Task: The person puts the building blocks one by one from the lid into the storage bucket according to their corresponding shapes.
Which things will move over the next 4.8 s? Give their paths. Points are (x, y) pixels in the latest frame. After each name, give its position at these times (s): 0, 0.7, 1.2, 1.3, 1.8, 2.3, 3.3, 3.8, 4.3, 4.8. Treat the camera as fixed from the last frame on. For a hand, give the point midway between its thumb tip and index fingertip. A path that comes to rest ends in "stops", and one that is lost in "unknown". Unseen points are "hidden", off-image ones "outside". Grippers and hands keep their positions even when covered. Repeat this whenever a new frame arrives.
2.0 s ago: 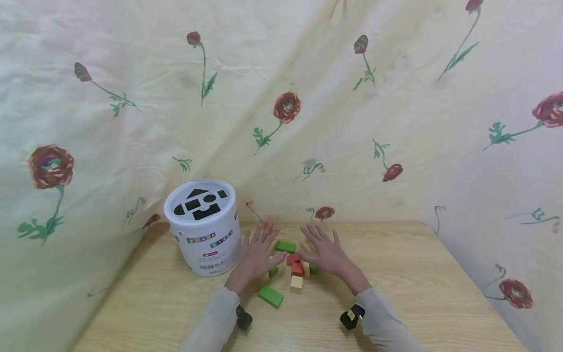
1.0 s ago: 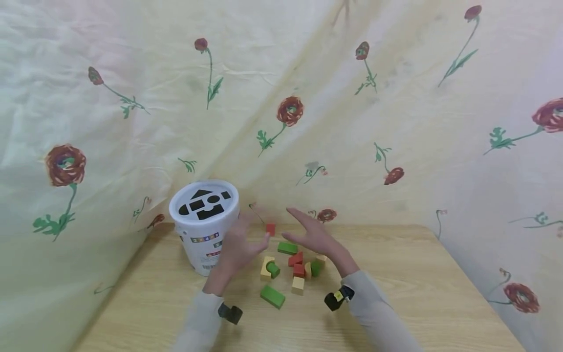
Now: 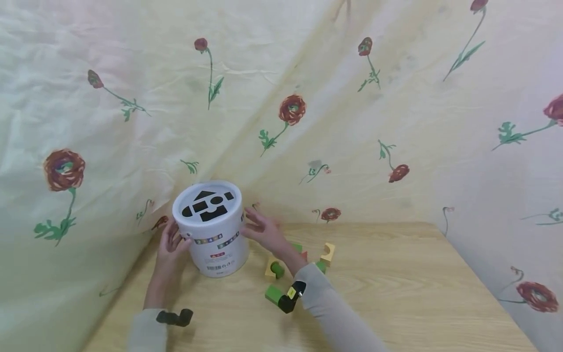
white shape-sorter bucket with lid: (212, 230) (229, 233) (238, 233) stops
pale yellow cube block: (302, 284) (302, 284) (302, 284) (302, 284) (302, 284) (302, 284) (302, 284) (302, 284) (300, 282) (293, 258)
left hand: (192, 224) (210, 227) (218, 226) (216, 223) (223, 206) stops
right hand: (251, 218) (268, 224) (277, 225) (277, 226) (287, 241) (303, 273) (312, 286) (313, 286) (314, 283) (302, 261)

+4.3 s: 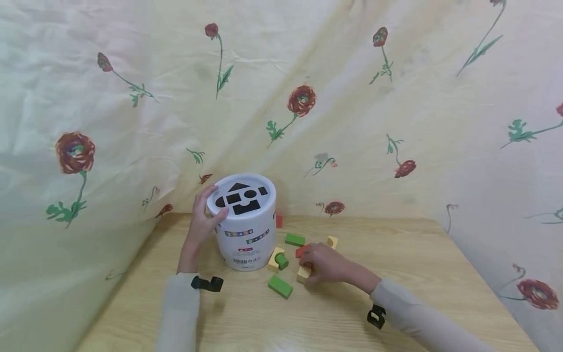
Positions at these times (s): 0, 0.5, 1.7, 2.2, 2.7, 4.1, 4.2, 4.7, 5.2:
pale yellow cube block: (304, 274) (298, 250) (250, 188) (238, 189) (235, 195) hidden hidden hidden hidden
right hand: (318, 276) (307, 254) (260, 188) (248, 188) (243, 195) (243, 189) (244, 189) (265, 191) (295, 208)

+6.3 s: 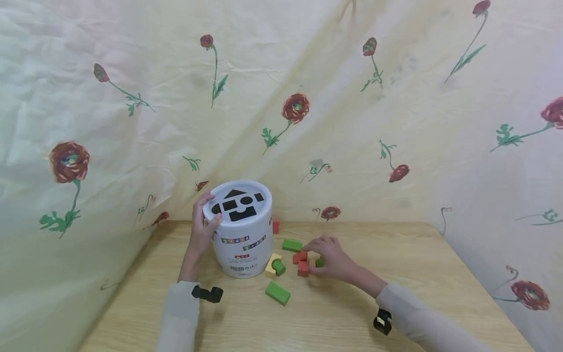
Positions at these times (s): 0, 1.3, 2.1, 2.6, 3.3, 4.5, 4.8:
red cube block: (304, 269) (302, 269) (296, 267) (294, 260) (292, 219) (242, 195) (233, 197)
right hand: (314, 261) (309, 268) (303, 269) (298, 261) (300, 220) (249, 195) (240, 198)

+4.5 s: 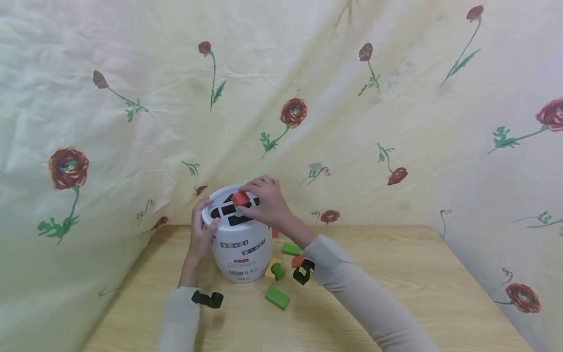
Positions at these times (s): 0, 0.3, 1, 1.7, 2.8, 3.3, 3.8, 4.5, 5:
red cube block: (240, 198) (232, 201) (229, 204) (229, 207) hidden hidden hidden hidden hidden
right hand: (247, 199) (239, 202) (235, 204) (236, 206) (238, 206) (266, 204) (291, 227) (286, 269) (284, 272)

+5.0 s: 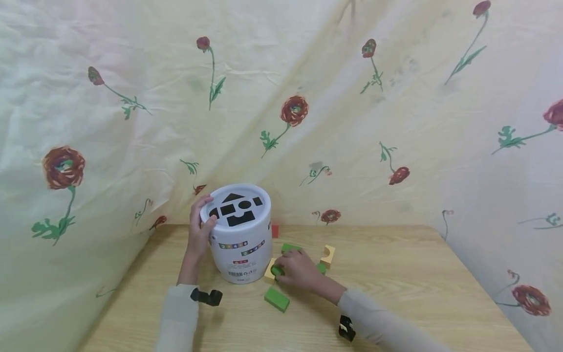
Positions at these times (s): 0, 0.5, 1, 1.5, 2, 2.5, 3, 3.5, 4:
green cylinder block: (277, 272) (279, 270) (282, 273) (284, 275) (285, 272) (284, 248) (277, 223) (263, 202) (252, 192)
right hand: (284, 273) (288, 271) (288, 274) (288, 276) (291, 275) (290, 251) (285, 225) (271, 204) (260, 192)

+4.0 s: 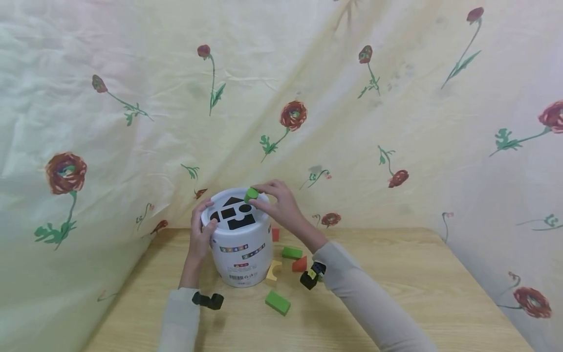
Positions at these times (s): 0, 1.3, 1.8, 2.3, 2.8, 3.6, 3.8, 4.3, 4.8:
right hand: (260, 195) (254, 201) (254, 203) (253, 204) (254, 203) (276, 205) (291, 211) (319, 236) (335, 250)

